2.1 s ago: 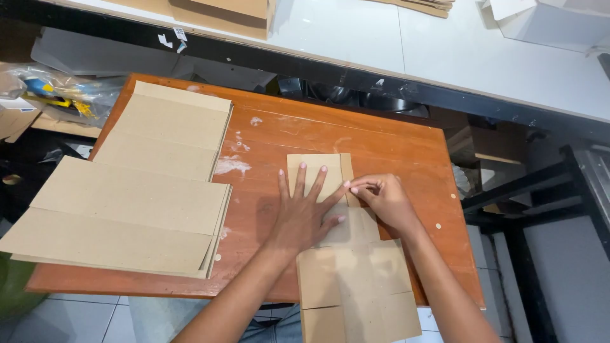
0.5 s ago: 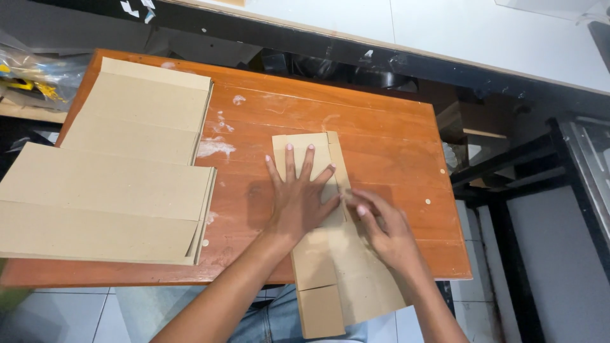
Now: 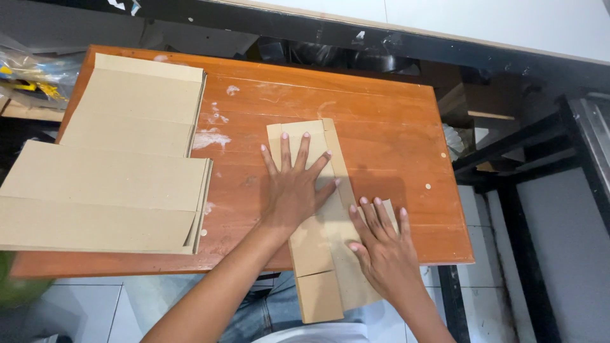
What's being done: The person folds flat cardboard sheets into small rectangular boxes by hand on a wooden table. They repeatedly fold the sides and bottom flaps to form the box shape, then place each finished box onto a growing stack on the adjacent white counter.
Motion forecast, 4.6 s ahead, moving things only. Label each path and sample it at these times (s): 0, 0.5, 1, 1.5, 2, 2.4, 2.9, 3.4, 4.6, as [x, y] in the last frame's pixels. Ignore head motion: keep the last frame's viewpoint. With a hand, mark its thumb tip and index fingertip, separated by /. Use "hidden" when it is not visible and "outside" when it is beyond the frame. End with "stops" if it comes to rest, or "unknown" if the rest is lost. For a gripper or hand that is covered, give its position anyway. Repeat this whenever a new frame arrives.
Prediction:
brown cardboard box folded from a sheet: [321, 217] [323, 217] [316, 213] [316, 216] [314, 213] [302, 199] [303, 193] [303, 198] [306, 193]
left hand: [338, 182]/[330, 153] [337, 182]/[328, 154] [335, 203]/[349, 197] [342, 208]/[350, 195] [343, 207]/[351, 197] [322, 191]/[331, 185] [343, 220]/[338, 173] [341, 229]/[348, 186] [315, 308]/[315, 226]
right hand: [349, 244]/[352, 208] [380, 253]/[420, 220] [357, 245]/[347, 243] [362, 260]/[358, 232] [424, 290]/[440, 275] [330, 296]/[339, 264] [345, 263]/[349, 226] [368, 308]/[362, 293] [341, 284]/[364, 227]

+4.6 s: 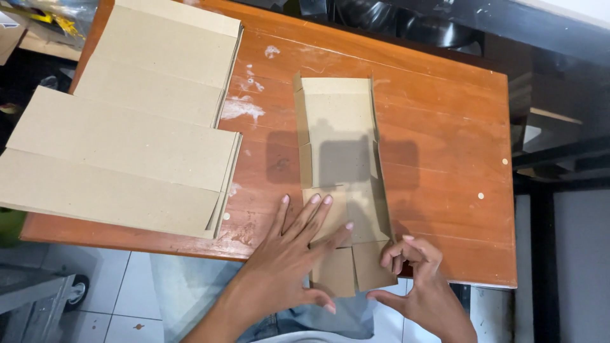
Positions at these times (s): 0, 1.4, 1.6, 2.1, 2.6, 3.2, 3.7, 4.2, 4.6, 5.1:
brown cardboard box folded from a sheet: [343, 186] [360, 161] [360, 157] [354, 155] [367, 144] [371, 152] [375, 147] [378, 179] [382, 171] [377, 175]
left hand: [337, 311]/[351, 227] [329, 205]/[317, 133] [329, 193]/[324, 126] [323, 192]/[308, 132] [317, 189]/[315, 130] [325, 178]/[308, 114] [339, 170]/[323, 128] [338, 162]/[321, 114] [338, 149]/[334, 106] [328, 149]/[336, 129]
right hand: [368, 290]/[407, 236] [406, 193]/[414, 145] [400, 191]/[407, 137] [407, 180]/[400, 134] [410, 183]/[403, 150] [411, 191]/[416, 160] [407, 184]/[428, 146] [415, 162]/[449, 124] [432, 164]/[463, 140] [447, 178]/[472, 148]

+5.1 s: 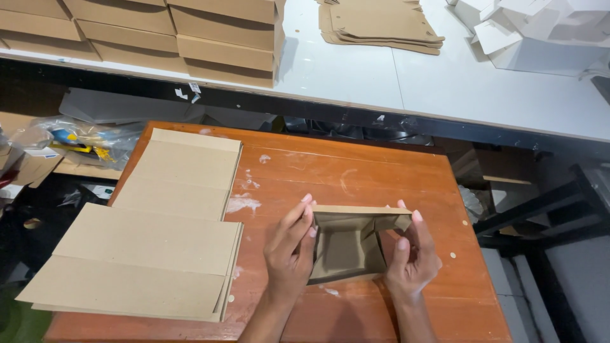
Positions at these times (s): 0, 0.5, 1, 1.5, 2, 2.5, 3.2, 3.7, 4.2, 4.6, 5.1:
brown cardboard box folded from a sheet: [351, 242] [344, 248] [350, 247] [350, 246] [349, 242] [347, 247] [340, 248] [340, 245] [343, 246] [341, 244] [342, 268]
left hand: [310, 226]/[314, 211] [289, 220]/[298, 210] [307, 235]/[306, 224] [315, 235]/[322, 214] [300, 220]/[322, 205] [265, 251]/[324, 230] [303, 284]/[316, 277] [304, 280]/[316, 270] [299, 283]/[302, 253] [311, 270]/[296, 222] [140, 308]/[161, 281]
right hand: [405, 239]/[417, 214] [411, 232]/[418, 220] [402, 230]/[410, 226] [407, 230]/[412, 214] [370, 271]/[380, 229] [370, 269]/[367, 249] [372, 271]/[379, 231] [381, 273]/[384, 235] [379, 279]/[380, 236] [357, 284]/[350, 206] [365, 309]/[372, 247]

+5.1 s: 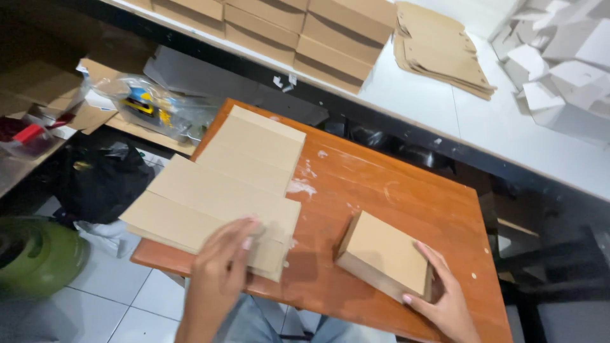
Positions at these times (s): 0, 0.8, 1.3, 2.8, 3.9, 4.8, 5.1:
brown cardboard box folded from a sheet: [385, 257] outside [175, 37] [350, 206] [356, 247] [372, 242] [379, 245]
flat T-shaped cardboard sheet: [234, 189] [245, 182] [233, 183] stops
left hand: [244, 241]/[259, 224] [224, 215]/[217, 195] [201, 207]/[181, 182] [337, 208]/[315, 187] [324, 212]/[330, 206] [341, 237]/[337, 202] [353, 249]/[345, 211]
right hand: [402, 294]/[414, 245] outside [208, 73]/outside [359, 268]/[388, 204] [381, 236]/[382, 228] [386, 272]/[405, 227] [384, 272]/[413, 228]

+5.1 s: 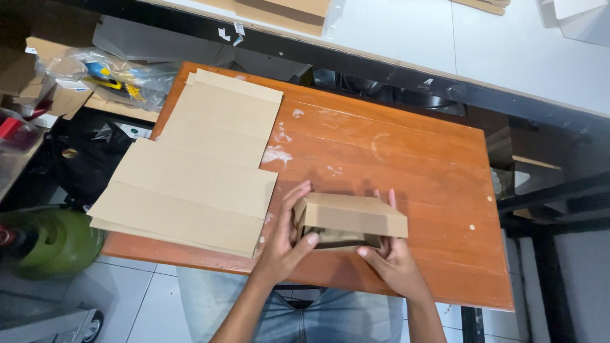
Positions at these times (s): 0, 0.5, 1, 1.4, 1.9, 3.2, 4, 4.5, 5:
brown cardboard box folded from a sheet: [351, 221] [338, 226] [343, 231] [339, 228] [336, 224] [270, 174] outside outside outside
flat T-shaped cardboard sheet: [203, 159] [203, 159] [203, 159] [203, 159] [203, 159] [203, 159] [203, 159] [203, 159] [216, 166]
left hand: [316, 233]/[309, 189] [289, 215]/[305, 205] [315, 281]/[304, 216] [286, 254]/[302, 218] [308, 256]/[298, 205] [199, 208]/[203, 139] [194, 208]/[194, 194] [200, 207]/[195, 194] [198, 240]/[197, 200]
right hand: [361, 246]/[394, 194] [377, 258]/[377, 205] [374, 254]/[378, 209] [371, 252]/[378, 213] [368, 251]/[377, 215] [318, 218]/[311, 147] outside outside [213, 259]/[210, 216]

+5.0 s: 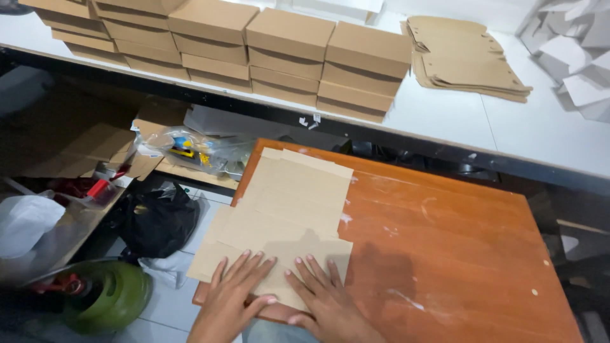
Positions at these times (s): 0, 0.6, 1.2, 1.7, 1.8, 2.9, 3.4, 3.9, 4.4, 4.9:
flat T-shaped cardboard sheet: [284, 229] [397, 256] [421, 272] [416, 270] [417, 272] [412, 267] [412, 265] [410, 266] [411, 265] [411, 257]
left hand: [276, 298]/[275, 259] [372, 309]/[372, 308] [411, 312]/[409, 274] [415, 337]/[410, 291] outside/[410, 293] [389, 282]/[391, 264] [412, 284]/[407, 255] [413, 282]/[405, 254] [414, 287]/[406, 259] [441, 329]/[421, 279]
right hand: [288, 318]/[287, 275] [464, 333]/[445, 324] outside/[427, 311] outside/[481, 317] outside/[486, 320] [453, 277]/[443, 270] [407, 278]/[405, 252] [444, 284]/[452, 258] [417, 302]/[411, 261] [468, 315]/[456, 304]

